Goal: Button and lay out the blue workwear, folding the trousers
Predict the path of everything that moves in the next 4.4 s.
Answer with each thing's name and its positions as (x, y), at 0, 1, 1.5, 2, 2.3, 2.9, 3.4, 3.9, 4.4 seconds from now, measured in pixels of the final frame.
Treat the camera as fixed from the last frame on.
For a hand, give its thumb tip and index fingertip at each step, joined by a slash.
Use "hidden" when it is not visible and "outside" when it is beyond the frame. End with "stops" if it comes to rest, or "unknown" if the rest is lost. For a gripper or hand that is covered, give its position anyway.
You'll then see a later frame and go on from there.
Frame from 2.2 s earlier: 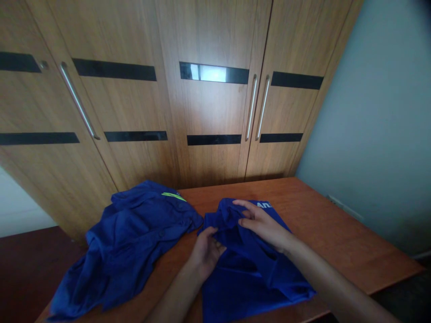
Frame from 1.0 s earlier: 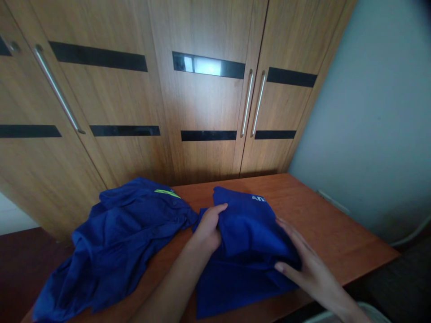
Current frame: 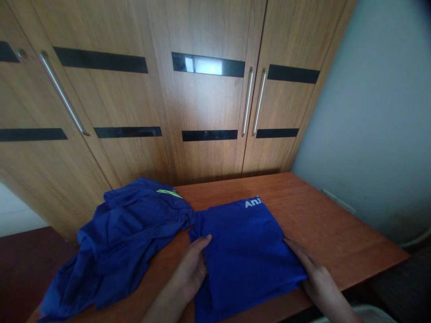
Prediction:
blue work trousers with white logo: (245, 255) (240, 257) (247, 259) (243, 259) (242, 261) (244, 263) (245, 262) (254, 243) (263, 212)
left hand: (216, 239)/(218, 234) (208, 246)/(210, 237) (229, 246)/(225, 220) (230, 255)/(226, 227) (230, 255)/(218, 226) (230, 255)/(217, 227) (229, 257)/(221, 230) (244, 286)/(238, 247) (257, 243)/(250, 219)
right hand: (309, 274)/(287, 241) (293, 280)/(268, 265) (268, 237)/(261, 217) (245, 236)/(246, 217) (245, 235)/(246, 216) (241, 219)/(246, 204) (260, 255)/(258, 232) (268, 253)/(269, 231) (276, 228)/(277, 212)

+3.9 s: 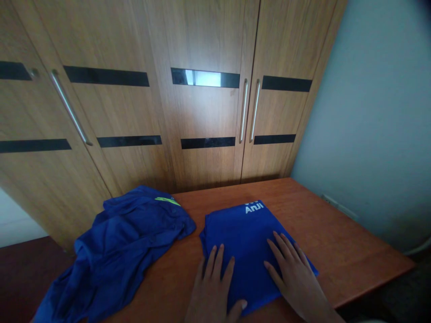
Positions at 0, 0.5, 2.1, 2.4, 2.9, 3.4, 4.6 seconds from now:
blue work trousers with white logo: (251, 251) (259, 217) (246, 210) stops
blue work shirt with reflective stripes: (120, 248) (120, 248) hidden (168, 243) (181, 253) (180, 257) (190, 249)
left hand: (242, 298)/(236, 256) (255, 251)/(248, 227) unknown
right hand: (267, 263)/(268, 240) (275, 236)/(276, 219) (252, 225)/(250, 214) (254, 224)/(253, 214) (217, 249)/(214, 228) (235, 221)/(230, 219) (263, 218)/(256, 212)

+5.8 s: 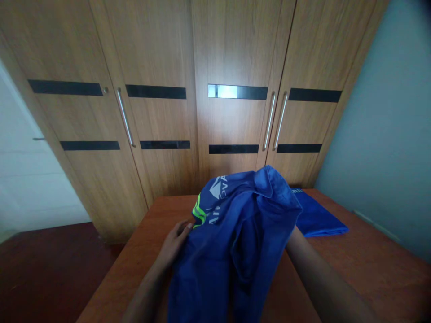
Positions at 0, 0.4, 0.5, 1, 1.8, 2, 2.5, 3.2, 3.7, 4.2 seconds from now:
blue work shirt with reflective stripes: (236, 237) (247, 256) (248, 257) (252, 255) (268, 241) (268, 242) (265, 244) (258, 249) (251, 249) (246, 230)
left hand: (192, 224)/(192, 220) (201, 235)/(202, 224) (202, 236)/(204, 225) (194, 231)/(201, 219) (205, 235)/(204, 224) (206, 237)/(205, 225) (211, 239)/(212, 232) (205, 237)/(210, 239) (211, 230)/(212, 223) (162, 215)/(167, 207)

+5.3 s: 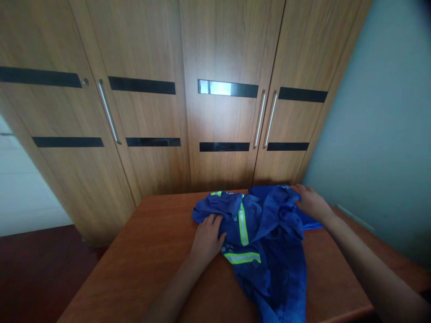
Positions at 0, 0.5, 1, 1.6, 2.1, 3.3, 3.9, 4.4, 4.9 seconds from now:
blue work shirt with reflective stripes: (261, 235) (260, 236) (248, 248) (226, 246) (225, 252) (223, 257) (220, 253) (222, 259) (222, 263)
left hand: (223, 235)/(225, 219) (215, 222)/(219, 221) (223, 232)/(222, 221) (162, 212)/(164, 213) (179, 217)/(179, 211) (177, 233)/(180, 229) (171, 203)/(170, 204) (185, 218)/(186, 217) (180, 234)/(184, 230)
right hand: (293, 196)/(291, 187) (232, 232)/(226, 223) (222, 215)/(217, 214) (280, 179)/(273, 178) (263, 198)/(258, 199) (249, 231)/(247, 220) (262, 195)/(255, 188) (272, 195)/(273, 197) (270, 213)/(275, 215)

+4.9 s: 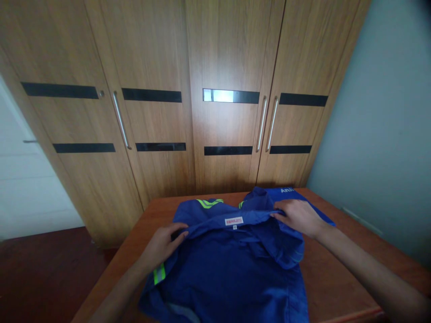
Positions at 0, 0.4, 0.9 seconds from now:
left hand: (188, 232)/(191, 229) (196, 235)/(198, 231) (197, 239)/(196, 239)
right hand: (273, 214)/(278, 215) (272, 221)/(277, 226) (275, 247)/(271, 235)

